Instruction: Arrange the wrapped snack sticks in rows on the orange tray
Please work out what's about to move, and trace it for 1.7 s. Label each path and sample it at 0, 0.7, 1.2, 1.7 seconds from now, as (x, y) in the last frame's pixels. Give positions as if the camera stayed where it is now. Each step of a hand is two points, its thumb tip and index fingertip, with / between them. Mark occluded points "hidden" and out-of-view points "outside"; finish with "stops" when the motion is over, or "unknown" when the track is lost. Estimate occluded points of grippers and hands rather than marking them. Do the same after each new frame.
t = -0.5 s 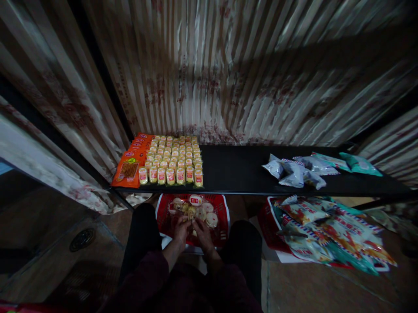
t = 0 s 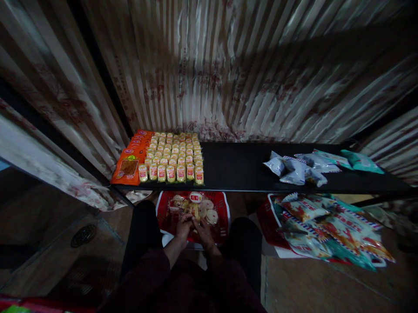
small yellow wrapped biscuit pack: (194, 212) (196, 209) (201, 204) (213, 193)
left hand: (196, 221)/(193, 217) (196, 216)/(194, 209) (199, 212)/(197, 206) (208, 203)/(209, 199)
right hand: (194, 217)/(191, 215) (198, 214)/(196, 210) (203, 209)/(204, 203) (214, 201)/(214, 193)

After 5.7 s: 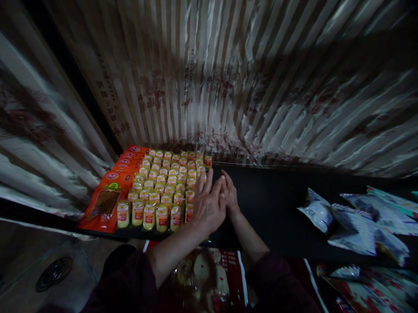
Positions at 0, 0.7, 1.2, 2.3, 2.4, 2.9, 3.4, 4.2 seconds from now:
left hand: (220, 192)/(221, 178) (169, 225)/(164, 206) (173, 226)/(166, 207) (184, 207)/(182, 188) (187, 197)/(185, 180) (185, 187)/(185, 175) (188, 185)/(186, 174) (189, 197)/(187, 182)

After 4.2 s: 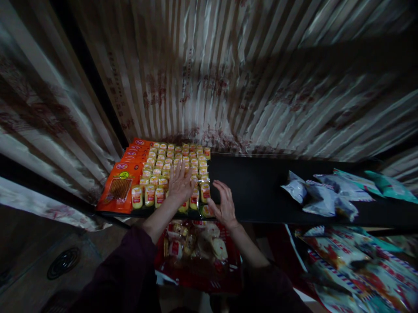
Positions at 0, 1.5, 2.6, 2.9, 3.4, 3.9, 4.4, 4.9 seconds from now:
left hand: (196, 179)/(193, 168) (195, 209)/(194, 194) (197, 204)/(194, 188) (196, 203)/(194, 187) (197, 204)/(195, 188) (191, 201)/(189, 186) (189, 201)/(187, 185) (187, 204)/(185, 187)
right hand: (208, 198)/(212, 182) (204, 196)/(213, 183) (198, 194)/(203, 182) (198, 193)/(202, 181) (198, 191)/(202, 179) (197, 188)/(197, 179) (197, 190)/(197, 180) (199, 197)/(203, 183)

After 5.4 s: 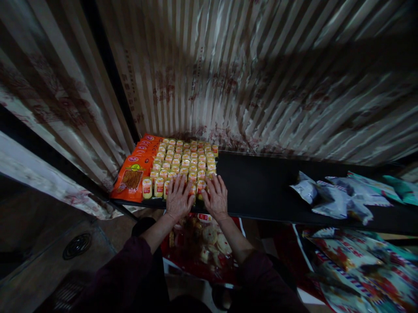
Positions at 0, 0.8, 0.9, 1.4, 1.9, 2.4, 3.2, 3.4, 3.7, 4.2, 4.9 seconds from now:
left hand: (193, 197)/(192, 181) (201, 216)/(203, 200) (199, 229)/(203, 214) (198, 258)/(204, 250) (204, 242)/(210, 232) (201, 237)/(207, 229) (200, 226)/(202, 216) unknown
right hand: (204, 190)/(206, 179) (205, 200)/(206, 186) (204, 214)/(199, 200) (203, 243)/(195, 236) (211, 228)/(203, 225) (209, 228)/(201, 226) (217, 228)/(210, 220) (218, 229)/(211, 221) (219, 234)/(216, 227) (217, 237)/(215, 231) (213, 232)/(211, 221)

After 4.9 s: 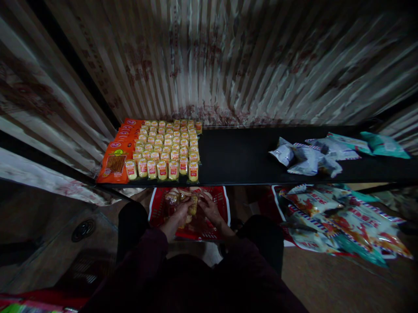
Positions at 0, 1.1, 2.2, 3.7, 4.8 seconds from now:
small yellow wrapped biscuit pack: (193, 204) (197, 203) (194, 206) (201, 209) (208, 205)
right hand: (199, 201)/(198, 192) (203, 202)/(200, 201) (197, 209)/(196, 204) (206, 213)/(205, 208) (214, 211)/(209, 203)

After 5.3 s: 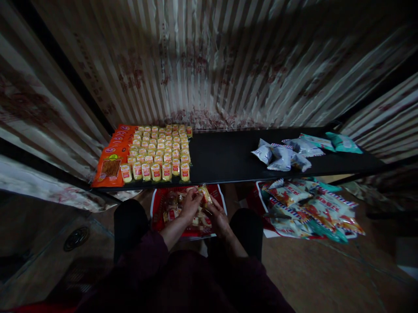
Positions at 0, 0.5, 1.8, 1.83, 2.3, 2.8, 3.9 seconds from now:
right hand: (208, 202)/(207, 194) (206, 205)/(206, 195) (203, 209)/(200, 202) (202, 209)/(200, 202) (205, 206)/(203, 200) (207, 205)/(203, 200) (210, 198)/(211, 190)

